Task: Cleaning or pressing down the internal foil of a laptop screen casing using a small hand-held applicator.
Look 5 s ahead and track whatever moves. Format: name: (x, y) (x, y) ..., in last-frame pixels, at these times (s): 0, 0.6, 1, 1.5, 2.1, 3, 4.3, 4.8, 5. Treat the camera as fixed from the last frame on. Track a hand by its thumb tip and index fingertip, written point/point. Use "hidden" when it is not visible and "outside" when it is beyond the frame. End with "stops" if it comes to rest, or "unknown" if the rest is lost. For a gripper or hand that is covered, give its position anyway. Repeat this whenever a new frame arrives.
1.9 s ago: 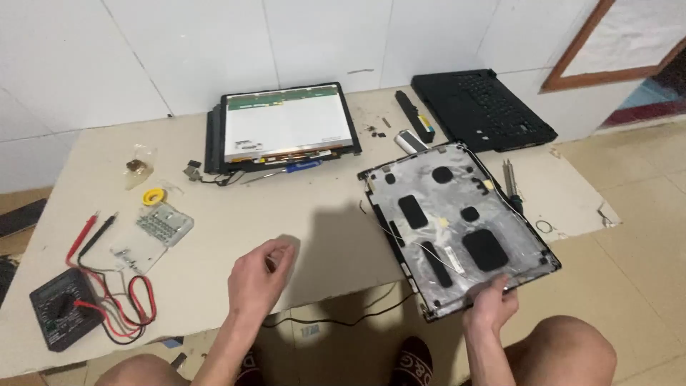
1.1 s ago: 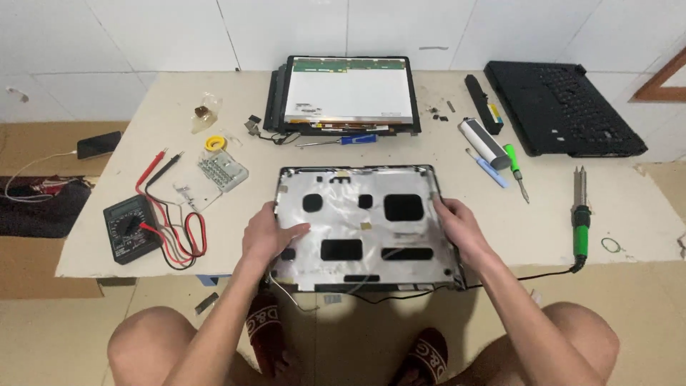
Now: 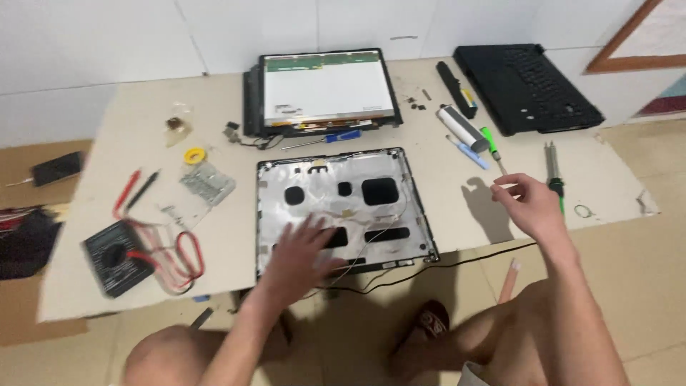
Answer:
foil-lined laptop screen casing: (343, 214) (333, 213) (340, 209) (341, 212) (344, 216) (365, 215) (353, 213) (354, 207) (353, 206)
white and grey rectangular cleaning brush: (463, 128) (458, 122) (464, 101) (421, 135) (384, 135) (417, 126) (441, 140) (455, 131) (452, 119)
left hand: (344, 261)/(337, 228) (338, 253)/(332, 232) (240, 164)/(229, 170) (244, 200)/(242, 206) (259, 189)/(250, 202) (287, 190)/(273, 198) (276, 171)/(278, 190) (277, 163)/(283, 183) (277, 163)/(282, 185)
right hand: (494, 187)/(493, 187) (467, 122)/(474, 116) (449, 114)/(471, 105) (430, 118)/(428, 130) (377, 139)/(396, 141) (413, 134)/(428, 122) (446, 134)/(442, 124) (451, 135)/(464, 130) (452, 117)/(467, 116)

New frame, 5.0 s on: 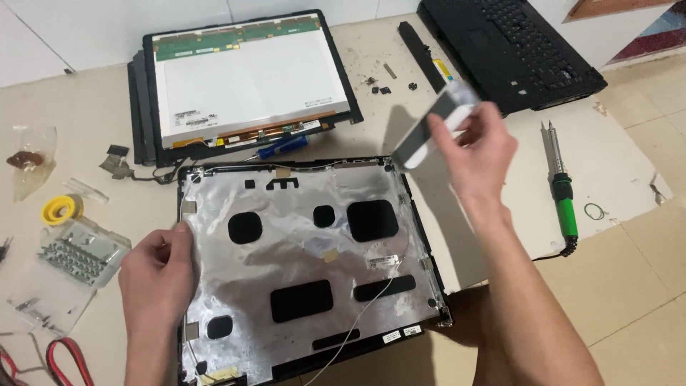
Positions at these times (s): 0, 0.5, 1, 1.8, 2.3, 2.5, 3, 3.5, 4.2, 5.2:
foil-lined laptop screen casing: (308, 268) (310, 270) (309, 268) (315, 262) (318, 264) (319, 262) (320, 261) (319, 257) (338, 256) (339, 257)
white and grey rectangular cleaning brush: (433, 125) (403, 140) (429, 116) (444, 167) (454, 183) (459, 229) (466, 257) (490, 264) (433, 145) (383, 192)
left hand: (182, 224)/(197, 253) (179, 223)/(190, 262) (180, 225)/(193, 263) (200, 246)/(199, 253) (203, 247)/(199, 251) (205, 248)/(196, 246) (201, 250)/(194, 245) (206, 244)/(203, 239) (212, 252)/(208, 248) (223, 242)/(211, 271)
right hand: (432, 119)/(453, 117) (403, 142)/(419, 122) (427, 120)/(447, 102) (424, 174)/(416, 159) (425, 187)/(426, 176) (429, 226)/(428, 211) (440, 233)/(429, 234) (466, 283)/(433, 214) (426, 135)/(429, 118) (378, 193)/(393, 166)

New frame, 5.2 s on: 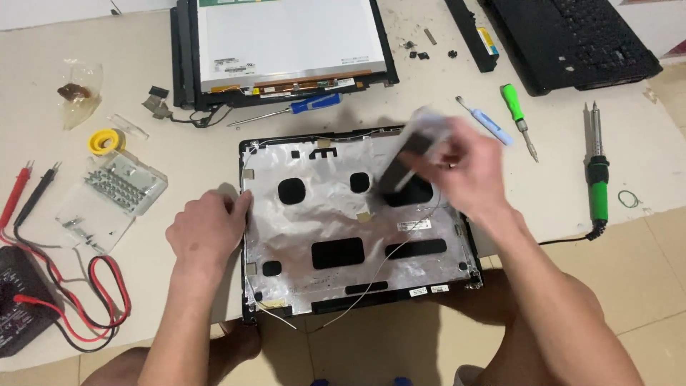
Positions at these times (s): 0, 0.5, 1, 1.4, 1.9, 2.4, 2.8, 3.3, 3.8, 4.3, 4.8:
foil-lined laptop screen casing: (356, 221) (353, 219) (352, 224) (353, 224) (356, 224) (328, 195) stops
white and grey rectangular cleaning brush: (408, 157) (440, 162) (458, 129) (457, 173) (444, 178) (406, 143) (423, 176) (406, 193) (396, 264) (394, 219) (408, 201)
left hand: (246, 193)/(233, 220) (241, 193)/(229, 213) (234, 196)/(232, 223) (235, 190)/(224, 203) (231, 212)/(234, 203) (202, 199)/(202, 188) (346, 258)/(327, 253) (333, 294)/(331, 272) (296, 343)/(292, 318) (312, 307)/(303, 280) (278, 265)/(281, 275)
right hand: (402, 157)/(421, 131) (429, 164)/(447, 136) (447, 136)/(479, 92) (460, 143)/(455, 162) (445, 145)/(445, 165) (403, 110)/(415, 126) (420, 176)/(445, 175) (404, 196)/(416, 173) (366, 262)/(367, 248) (387, 203)/(403, 203) (411, 174)/(401, 176)

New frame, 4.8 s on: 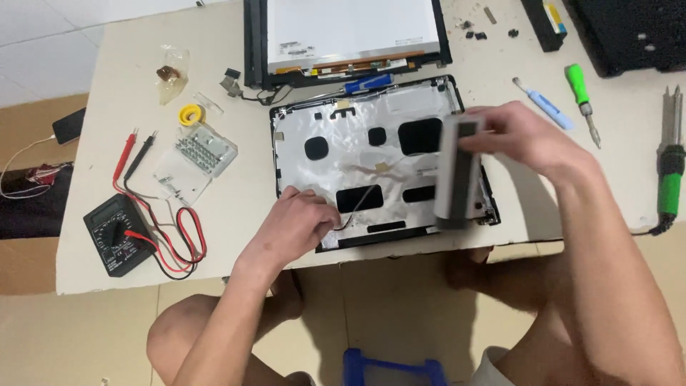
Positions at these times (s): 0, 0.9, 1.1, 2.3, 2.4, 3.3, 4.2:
foil-lined laptop screen casing: (378, 164) (375, 170) (379, 170) (378, 160) (376, 161) (379, 168) (392, 148)
white and grey rectangular cleaning brush: (458, 172) (497, 158) (530, 116) (339, 199) (355, 195) (656, 135) (512, 137)
left hand: (332, 222)/(334, 231) (279, 168)/(273, 181) (278, 166)/(275, 176) (281, 192)/(270, 193) (280, 195)/(267, 194) (283, 167)/(273, 179) (309, 154)/(284, 141)
right hand: (462, 145)/(452, 147) (499, 152)/(522, 148) (540, 104)/(567, 99) (346, 205)/(357, 175) (361, 195)/(371, 171) outside/(663, 119) (554, 88)/(528, 96)

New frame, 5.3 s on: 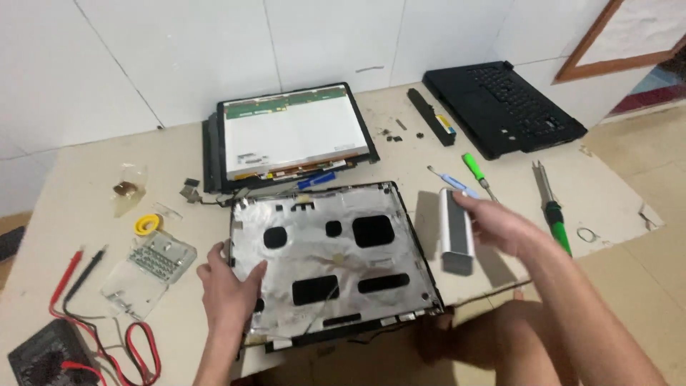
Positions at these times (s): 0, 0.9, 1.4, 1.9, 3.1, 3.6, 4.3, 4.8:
white and grey rectangular cleaning brush: (456, 231) (473, 231) (484, 231) (484, 231) (484, 231) (484, 231) (481, 224) (482, 231)
left hand: (263, 264)/(221, 247) (333, 296)/(331, 280) (333, 297)/(330, 280) (335, 298)/(331, 280) (336, 296)/(330, 280) (335, 294)/(327, 280) (336, 295)/(334, 278) (374, 349)/(364, 270)
right hand: (444, 188)/(443, 216) (421, 223)/(422, 225) (410, 242)/(416, 238) (414, 241)/(405, 229) (432, 280)/(426, 265) (442, 308)/(423, 275) (469, 219)/(500, 199) (531, 192)/(528, 191)

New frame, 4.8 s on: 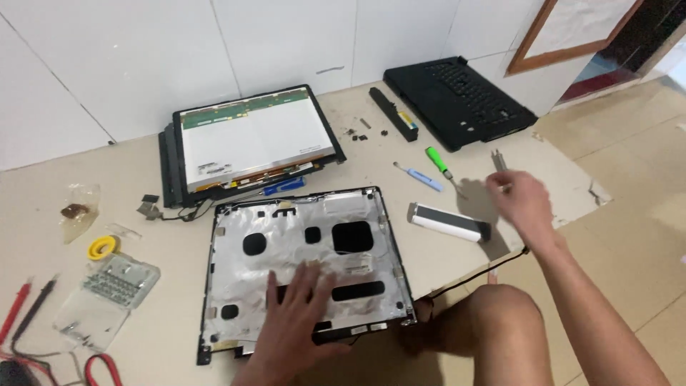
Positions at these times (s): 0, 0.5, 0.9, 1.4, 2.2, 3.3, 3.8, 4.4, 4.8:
slim light blue cleaning tool: (420, 177) (407, 169) (360, 173) (318, 212) (276, 272) (286, 308) (253, 303) (256, 304) (253, 309)
left hand: (352, 350)/(334, 273) (221, 251)/(205, 255) (206, 263)/(204, 269) (192, 284)/(186, 293) (193, 285)/(196, 289) (202, 282)/(204, 282) stops
right hand: (488, 182)/(486, 181) (419, 173)/(426, 166) (366, 180)/(370, 179) (332, 213)/(322, 199) (290, 287)/(276, 276) (299, 324)/(288, 315) (276, 315)/(264, 300) (270, 309)/(259, 296) (272, 313)/(262, 302)

